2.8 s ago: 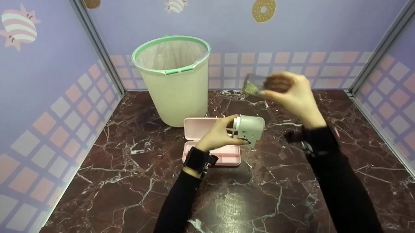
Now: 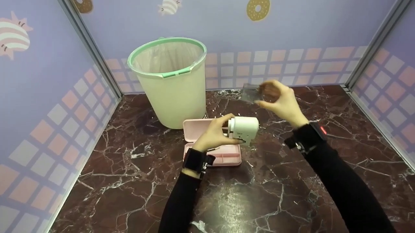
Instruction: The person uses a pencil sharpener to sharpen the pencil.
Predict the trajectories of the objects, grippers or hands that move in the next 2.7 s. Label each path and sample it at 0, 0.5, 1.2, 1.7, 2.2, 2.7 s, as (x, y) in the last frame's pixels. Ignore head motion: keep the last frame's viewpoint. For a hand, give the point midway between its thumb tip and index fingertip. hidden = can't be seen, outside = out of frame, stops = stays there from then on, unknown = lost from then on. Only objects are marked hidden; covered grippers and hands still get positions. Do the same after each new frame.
white pencil sharpener: hidden (234, 123) (245, 126) (251, 129) (257, 133) (271, 144)

